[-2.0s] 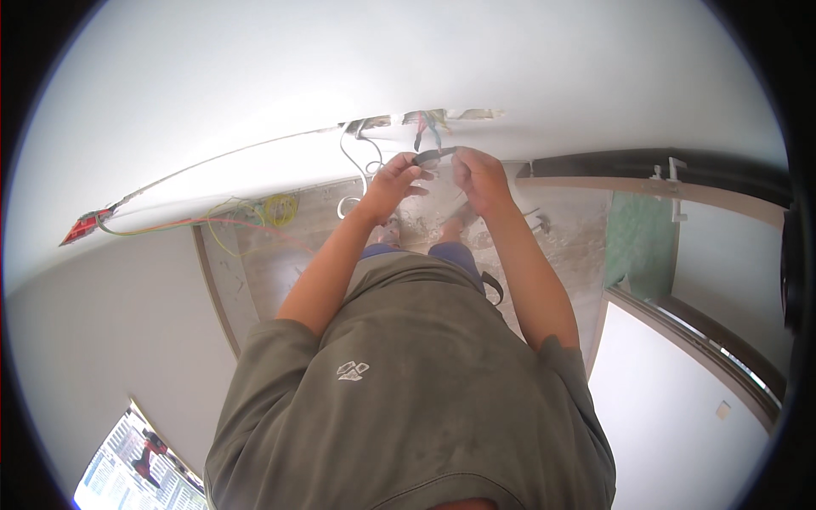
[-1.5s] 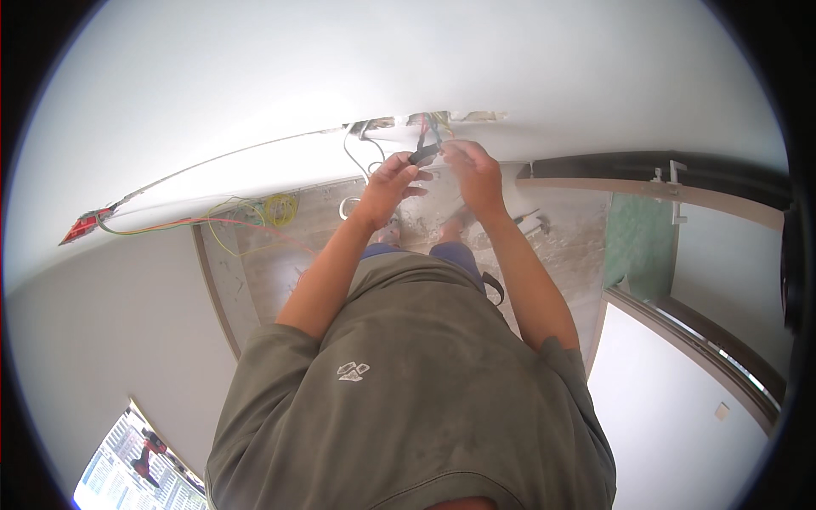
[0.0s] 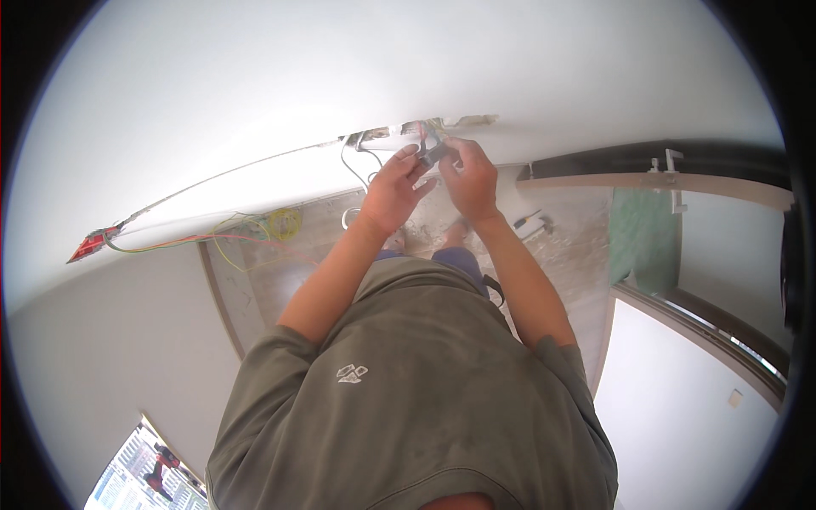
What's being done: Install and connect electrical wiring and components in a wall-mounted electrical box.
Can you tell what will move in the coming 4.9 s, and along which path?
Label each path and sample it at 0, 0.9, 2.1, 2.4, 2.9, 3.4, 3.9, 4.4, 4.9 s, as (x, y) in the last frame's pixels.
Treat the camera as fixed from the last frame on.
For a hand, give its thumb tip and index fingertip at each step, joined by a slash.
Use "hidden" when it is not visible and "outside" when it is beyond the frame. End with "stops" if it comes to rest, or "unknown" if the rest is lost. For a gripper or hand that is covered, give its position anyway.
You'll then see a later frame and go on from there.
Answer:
black electrical tape roll: (432, 156) (452, 155) (454, 154) (422, 164) (453, 154) (419, 164) (430, 164) (427, 169) (455, 155)
left hand: (410, 155)/(415, 151) (431, 136)/(436, 142) (427, 138)/(428, 141) (427, 142)/(430, 145) (427, 142)/(428, 145) (427, 142)/(427, 146) (429, 142)/(428, 147) (429, 146)/(431, 149) (428, 159)/(431, 157)
right hand: (444, 157)/(448, 140) (454, 156)/(454, 143) (463, 157)/(466, 144) (417, 171)/(411, 181) (460, 158)/(462, 145) (417, 180)/(422, 172) (437, 167)/(432, 167) (439, 168)/(443, 149) (456, 160)/(453, 150)

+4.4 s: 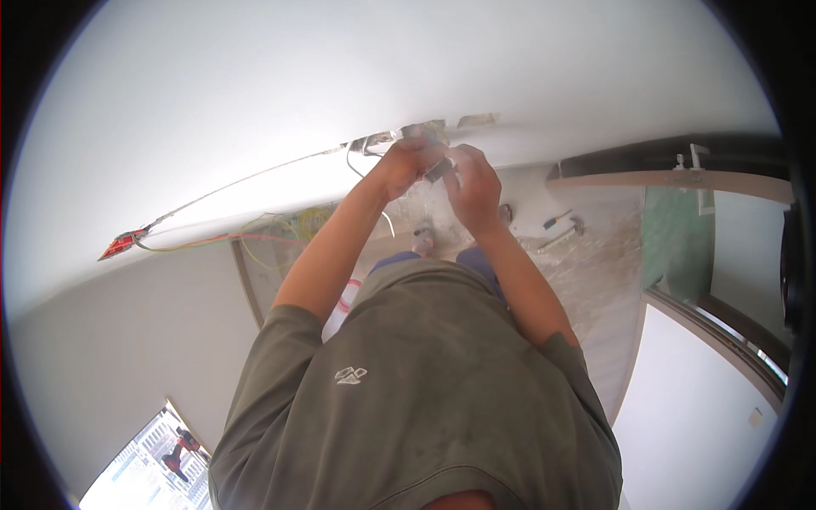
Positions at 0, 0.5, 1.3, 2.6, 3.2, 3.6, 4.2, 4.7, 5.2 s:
black electrical tape roll: (437, 170) (465, 154) (440, 155) hidden (426, 157) (429, 158) (406, 160) stops
red spliced wire bundle: hidden (422, 137) (423, 140) (416, 134) (409, 134) (414, 139) (414, 139) (402, 130) (403, 128)
left hand: (439, 147)/(443, 149) (438, 159)/(442, 157) (443, 158)/(421, 149) (456, 160)/(432, 144) (454, 160)/(430, 147) (449, 159)/(432, 146) (438, 167)/(416, 151) (434, 164)/(416, 147) (430, 163)/(422, 149)
right hand: (449, 168)/(450, 149) (466, 160)/(464, 149) (444, 159)/(435, 168) (436, 162)/(425, 151) (438, 158)/(435, 150) (431, 178)/(441, 159) (414, 145)/(469, 117) (406, 130)/(453, 117) (409, 133)/(449, 119)

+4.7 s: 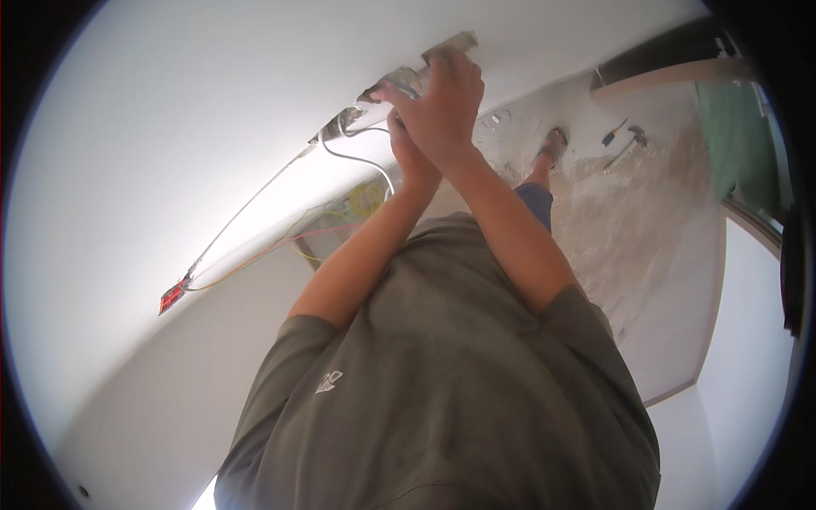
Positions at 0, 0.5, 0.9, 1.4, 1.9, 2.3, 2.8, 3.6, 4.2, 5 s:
black electrical tape roll: (399, 120) (402, 119) (398, 122) (401, 117) (411, 117) (423, 116) (447, 90) (421, 120) (429, 120) (457, 94)
left hand: (437, 114)/(413, 102) (434, 114)/(419, 102) (445, 120)/(412, 102) (440, 118)/(409, 101) (432, 108)/(401, 99) (429, 119)/(415, 92) (412, 91)/(424, 87) (416, 88)/(426, 88) (424, 93)/(431, 95) (438, 112)/(427, 97)
right hand: (381, 93)/(428, 57) (387, 94)/(426, 61) (387, 91)/(423, 58) (397, 89)/(433, 61) (437, 127)/(426, 107) (435, 120)/(415, 106) (458, 93)/(449, 78) (427, 126)/(429, 108) (426, 140)/(425, 149) (458, 98)/(452, 88)

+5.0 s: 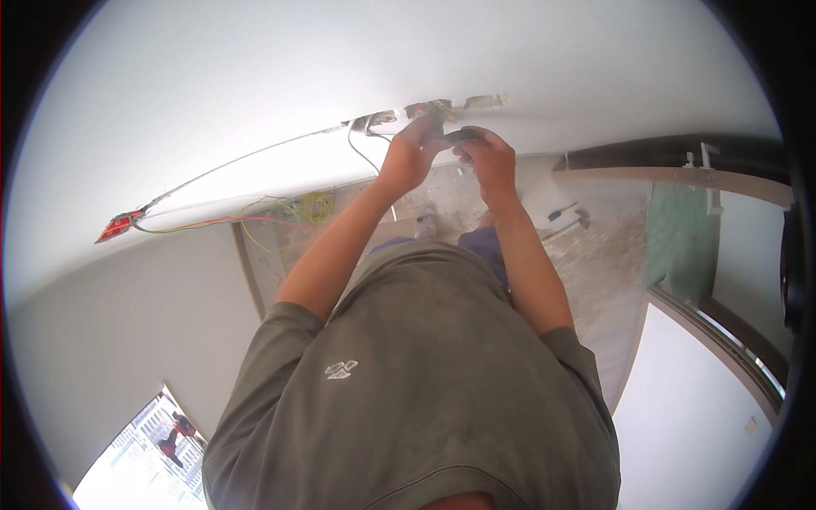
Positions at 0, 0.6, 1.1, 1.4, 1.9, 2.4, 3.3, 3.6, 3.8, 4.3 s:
black electrical tape roll: (464, 136) (425, 148) (420, 142) (420, 143) (438, 131) (441, 136) (419, 140) (438, 135) (446, 134) (420, 131)
left hand: (444, 144)/(439, 129) (445, 144)/(421, 146) (443, 144)/(419, 138) (433, 152)/(409, 125) (432, 148)/(426, 141) (428, 138)/(437, 148) (432, 150)/(406, 126) (433, 148)/(429, 145) (431, 141)/(439, 150) (433, 146)/(422, 152)
right hand: (465, 140)/(461, 130) (428, 149)/(423, 165) (428, 159)/(422, 165) (437, 159)/(436, 146) (455, 128)/(447, 135) (457, 133)/(440, 131) (426, 154)/(425, 135) (442, 137)/(443, 143) (463, 129)/(452, 135) (433, 137)/(420, 135)

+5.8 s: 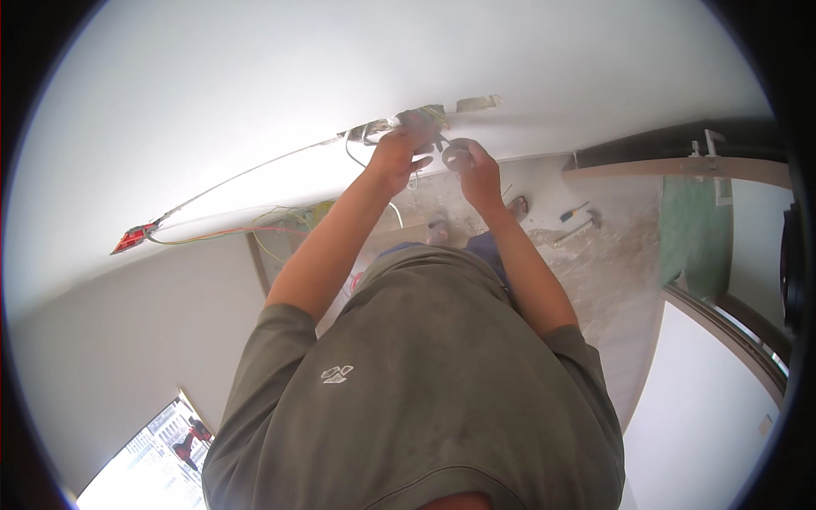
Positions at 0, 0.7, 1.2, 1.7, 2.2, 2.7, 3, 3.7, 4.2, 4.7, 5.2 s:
black electrical tape roll: (456, 156) (460, 158) (453, 158) (441, 168) (557, 276) (563, 322) (593, 329) (596, 289) hidden hidden hidden
left hand: (431, 127)/(438, 128) (426, 135)/(431, 137) (418, 135)/(429, 140) (420, 134)/(430, 149) (426, 132)/(415, 142) (411, 134)/(401, 132) (409, 137)/(395, 134) (408, 344)/(406, 344) (430, 364)/(429, 362) (410, 372)/(410, 369) (409, 407)/(411, 403)
right hand: (456, 155)/(450, 146) (443, 136)/(437, 146) (431, 136)/(434, 154) (433, 138)/(435, 152) (569, 251)/(562, 263) (575, 308)/(567, 307) (597, 313)/(592, 317) (588, 269)/(590, 277) (547, 265)/(542, 257) (479, 282)/(478, 272) (473, 258)/(476, 249)

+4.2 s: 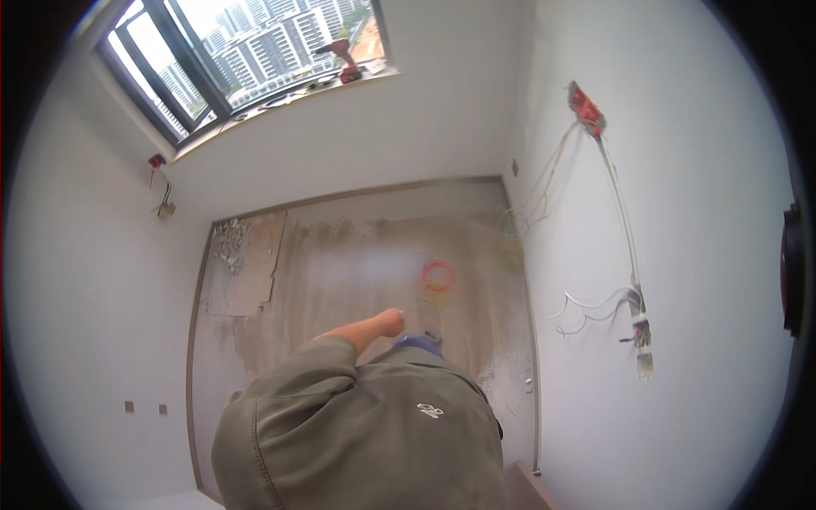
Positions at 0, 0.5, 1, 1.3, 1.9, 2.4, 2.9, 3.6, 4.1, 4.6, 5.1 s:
black electrical tape roll: hidden hidden hidden (505, 304) (394, 226) (311, 161) hidden hidden hidden hidden hidden
left hand: (402, 327)/(400, 326) (384, 305)/(385, 306) (344, 297)/(345, 299) (322, 353)/(325, 357) (273, 276)/(275, 278) (281, 313)/(282, 315) (250, 241)/(252, 242) (226, 195)/(229, 196) (224, 183)/(227, 183) (223, 168)/(227, 168) (222, 166)/(226, 166)
right hand: (498, 435)/(502, 431) (494, 377)/(497, 377) (514, 372)/(518, 376) (498, 286)/(496, 293) (384, 216)/(389, 220) (304, 161)/(304, 165) (251, 128)/(252, 129) (245, 118)/(244, 119) stops

